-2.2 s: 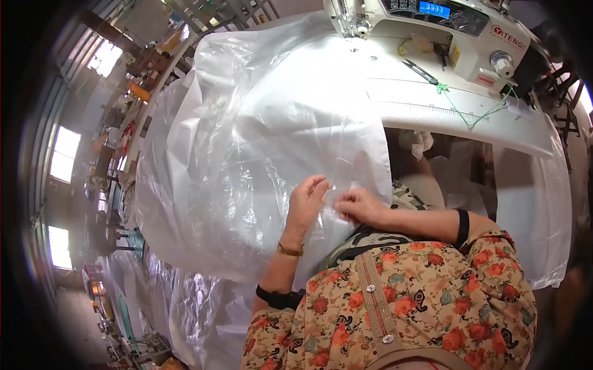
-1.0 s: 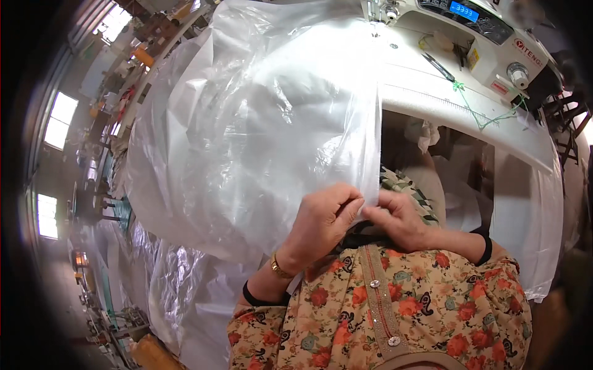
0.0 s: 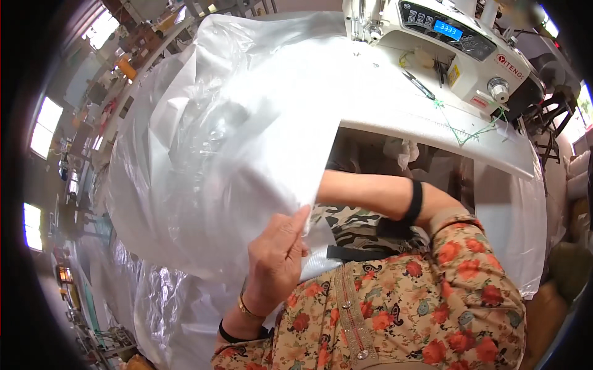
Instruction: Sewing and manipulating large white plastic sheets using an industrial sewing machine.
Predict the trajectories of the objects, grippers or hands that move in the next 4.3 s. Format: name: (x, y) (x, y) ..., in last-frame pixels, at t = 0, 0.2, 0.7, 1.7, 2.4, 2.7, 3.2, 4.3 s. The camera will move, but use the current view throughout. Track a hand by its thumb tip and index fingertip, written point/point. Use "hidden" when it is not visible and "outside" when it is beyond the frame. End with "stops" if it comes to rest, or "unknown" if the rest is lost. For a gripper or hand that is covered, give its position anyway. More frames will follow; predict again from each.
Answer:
large white plastic sheet with clear liner: (227, 143) (225, 147) (237, 152) (250, 100) (245, 122) (240, 138) (230, 128) (241, 133)
left hand: (301, 229)/(306, 205) (303, 233)/(304, 210) (344, 237)/(346, 227) (342, 131)/(335, 132) (366, 246)/(379, 232) (303, 244)/(308, 236) (249, 233)/(254, 227) (328, 203)/(325, 201)
right hand: (278, 191)/(270, 177) (286, 201)/(277, 190) (362, 90)/(367, 87) (345, 98)/(349, 86) (360, 87)/(360, 68) (372, 143)/(372, 129) (329, 190)/(321, 189) (334, 218)/(331, 212)

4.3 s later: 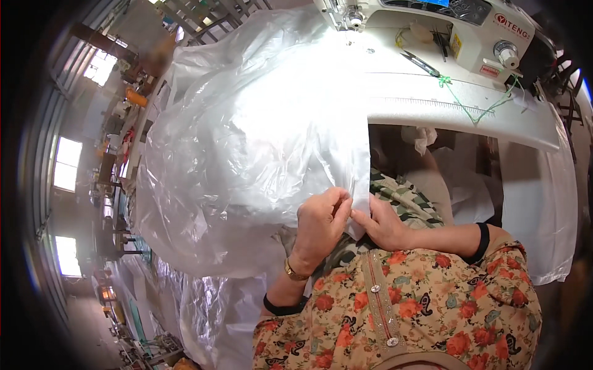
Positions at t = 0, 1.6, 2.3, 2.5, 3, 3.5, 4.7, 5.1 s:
large white plastic sheet with clear liner: (255, 143) (260, 152) (258, 148) (254, 151) (248, 158) (244, 165) (221, 131) (220, 141)
left hand: (346, 198)/(343, 196) (315, 199)/(320, 207) (291, 188)/(294, 187) (342, 211)/(344, 207) (355, 212)/(352, 209) (343, 218)/(342, 199) (338, 105)/(337, 113) (399, 211)/(405, 193)
right hand: (354, 211)/(353, 204) (328, 237)/(336, 239) (366, 191)/(370, 182) (351, 218)/(352, 223) (348, 243)/(358, 242) (359, 100)/(358, 88) (342, 75)/(343, 50) (337, 72)/(338, 68)

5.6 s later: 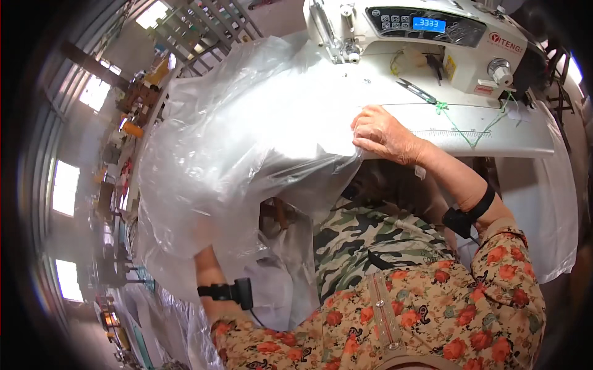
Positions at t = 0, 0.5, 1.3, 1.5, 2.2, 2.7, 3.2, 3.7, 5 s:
large white plastic sheet with clear liner: (241, 143) (232, 170) (226, 173) (233, 173) (236, 157) (234, 153) (228, 153) (228, 150) (234, 153)
left hand: (343, 214)/(344, 203) (345, 124)/(346, 120) (348, 134)/(348, 129) (351, 154)/(346, 137) (347, 140)/(340, 123) (331, 111)/(324, 112) (330, 102)/(326, 105) (338, 111)/(335, 108) (347, 124)/(350, 120)
right hand: (358, 143)/(360, 140) (363, 123)/(358, 124) (367, 139)/(364, 127) (370, 143)/(366, 127) (352, 121)/(352, 118) (347, 112)/(351, 105) (338, 165)/(340, 127) (335, 159)/(343, 122) (370, 151)/(372, 146)

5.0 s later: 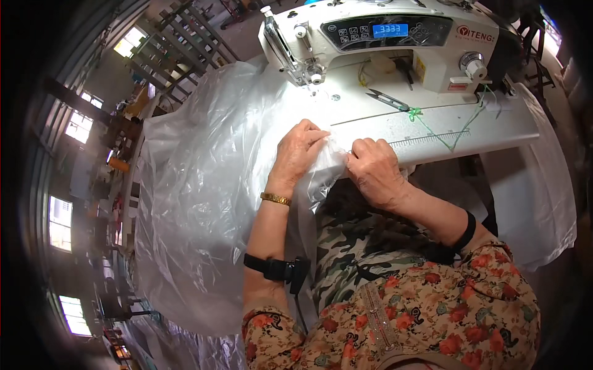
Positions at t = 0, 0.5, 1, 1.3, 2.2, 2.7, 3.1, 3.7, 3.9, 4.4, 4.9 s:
large white plastic sheet with clear liner: (218, 185) (213, 193) (210, 192) (211, 188) (211, 198) (212, 199) (214, 202) (218, 196) (216, 194) (214, 189) (217, 189)
left hand: (324, 142)/(327, 137) (330, 146)/(332, 136) (331, 146)/(328, 140) (331, 147)/(329, 141) (336, 154)/(334, 144) (327, 155)/(329, 143) (328, 164)/(337, 149) (345, 178)/(337, 163) (332, 168)/(336, 161) (315, 155)/(319, 147) (311, 121)/(311, 120)
right hand: (350, 166)/(351, 161) (358, 166)/(349, 159) (346, 152)/(350, 156) (341, 154)/(350, 154) (345, 160)/(342, 147) (346, 164)/(342, 153) (346, 174)/(344, 167) (339, 142)/(336, 135) (338, 139)/(335, 132) (328, 132)/(326, 123) (320, 124)/(321, 116)

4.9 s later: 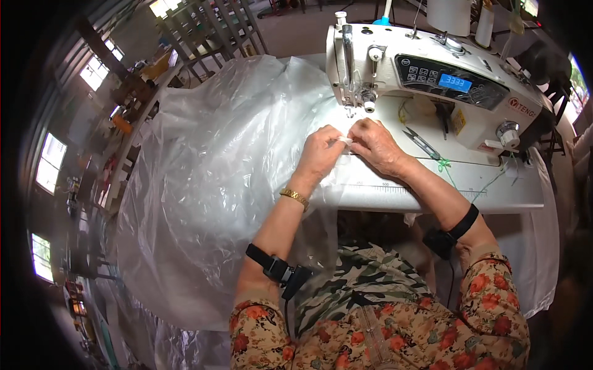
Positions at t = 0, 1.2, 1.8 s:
large white plastic sheet with clear liner: (227, 185) (224, 176) (231, 168)
left hand: (343, 141)/(343, 140) (273, 239)/(263, 232) (358, 198)/(366, 171)

